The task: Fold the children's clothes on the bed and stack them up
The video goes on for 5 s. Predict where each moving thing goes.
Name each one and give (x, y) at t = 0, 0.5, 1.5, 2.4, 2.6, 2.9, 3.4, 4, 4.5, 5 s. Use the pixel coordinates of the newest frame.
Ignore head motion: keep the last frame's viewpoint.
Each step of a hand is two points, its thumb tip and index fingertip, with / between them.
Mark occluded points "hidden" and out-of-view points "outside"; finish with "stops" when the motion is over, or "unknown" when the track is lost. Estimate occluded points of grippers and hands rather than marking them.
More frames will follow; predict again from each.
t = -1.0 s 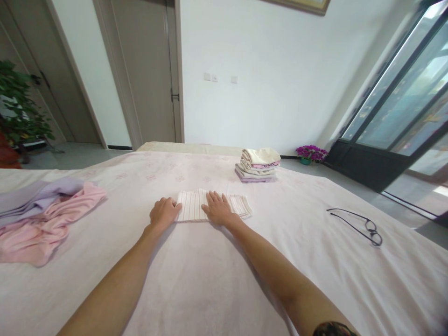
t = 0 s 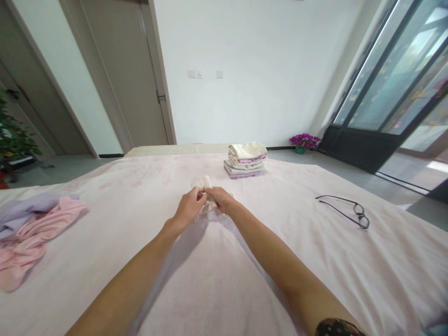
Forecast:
cream and pink striped garment: (209, 199) (211, 198) (216, 203) (216, 203) (217, 204) (215, 203) (211, 186) (207, 167) (210, 169) (211, 169)
left hand: (205, 197)/(205, 194) (199, 215)/(199, 196) (212, 197)/(212, 188) (204, 202)/(197, 190) (204, 201)/(194, 188) (203, 201)/(192, 188) (183, 203)/(183, 191) (185, 202)/(190, 197) stops
right hand: (203, 188)/(202, 194) (217, 194)/(213, 192) (229, 198)/(228, 189) (227, 201)/(234, 197) (227, 202)/(234, 198) (229, 199)/(232, 196) (222, 178)/(224, 174) (214, 161)/(215, 158) (218, 166)/(218, 160) (202, 175)/(206, 169)

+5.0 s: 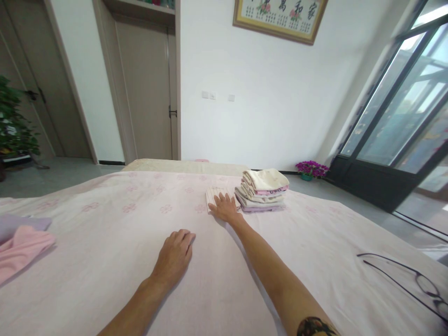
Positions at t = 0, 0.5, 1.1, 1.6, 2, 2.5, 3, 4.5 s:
pink leggings with daisy print: (21, 251) (21, 251) (21, 251) (21, 251) (21, 251) outside (180, 244) (203, 249)
left hand: (189, 244)/(196, 237) (189, 245)/(197, 237) (189, 245)/(196, 238) (186, 247)/(193, 240) (118, 249)/(126, 231) outside (151, 246)/(156, 231) (142, 265)/(138, 252)
right hand: (210, 205)/(215, 196) (208, 209)/(211, 198) (214, 212)/(219, 198) (221, 255)/(225, 235) (224, 265)/(225, 245) (225, 264)/(225, 245) (237, 253)/(233, 242) unknown

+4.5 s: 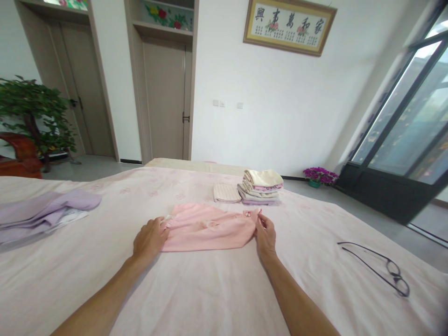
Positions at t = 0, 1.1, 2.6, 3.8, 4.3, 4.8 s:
pink leggings with daisy print: (209, 229) (209, 228) (262, 228) (226, 231) (230, 234) (225, 260)
left hand: (166, 228)/(163, 220) (176, 225)/(174, 231) (200, 244)/(203, 233) (164, 215)/(162, 217) (182, 236)/(183, 231) unknown

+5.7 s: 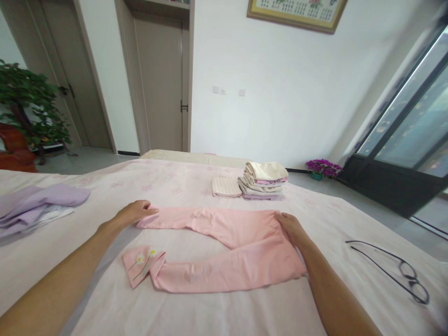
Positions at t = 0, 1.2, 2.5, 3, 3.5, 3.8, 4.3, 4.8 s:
pink leggings with daisy print: (234, 248) (239, 240) (240, 241) (236, 244) (238, 244) (239, 246) (238, 248) (239, 244)
left hand: (156, 211)/(148, 212) (168, 195)/(167, 189) (145, 248)/(144, 246) (92, 317)/(117, 295) unknown
right hand: (273, 213)/(274, 223) (275, 205)/(279, 202) (288, 239)/(290, 241) (300, 256)/(297, 246) (293, 253)/(292, 250) (247, 311)/(244, 309) (246, 326)/(240, 333) (248, 292)/(242, 293)

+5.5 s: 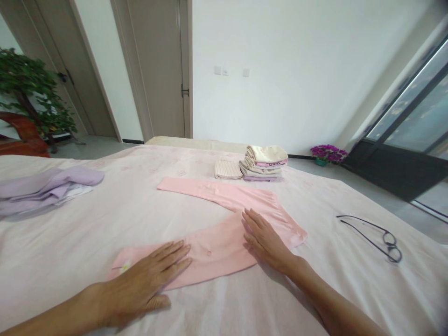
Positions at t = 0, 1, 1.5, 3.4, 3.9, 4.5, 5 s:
pink leggings with daisy print: (237, 217) (237, 217) (237, 217) (238, 219) (238, 216) (226, 196) (226, 197)
left hand: (169, 303)/(191, 263) (209, 191)/(210, 183) (171, 182)/(169, 176) unknown
right hand: (247, 238)/(242, 219) (250, 196)/(250, 188) (255, 196)/(256, 188) (309, 248)/(296, 243) (300, 221)/(296, 221) (272, 187)/(273, 190) (270, 191)/(271, 193)

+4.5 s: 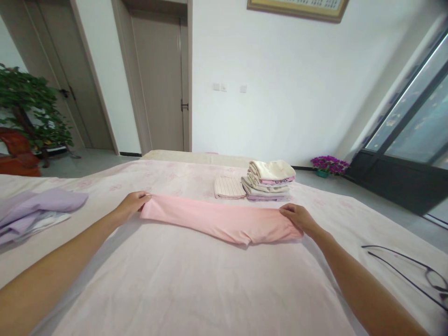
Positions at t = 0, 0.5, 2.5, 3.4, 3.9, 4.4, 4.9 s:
pink leggings with daisy print: (227, 222) (228, 224) (217, 235) (220, 237) (219, 236) stops
left hand: (155, 197)/(152, 200) (159, 199)/(158, 199) (135, 226)/(142, 225) (232, 211)/(226, 216) (232, 209)/(227, 210) (214, 240)/(224, 233) (189, 222)/(194, 217)
right hand: (281, 210)/(281, 213) (279, 214)/(279, 217) (299, 234)/(286, 228) (268, 221)/(264, 220) (266, 223)/(265, 219) (254, 230)/(250, 215) (250, 236)/(246, 221)

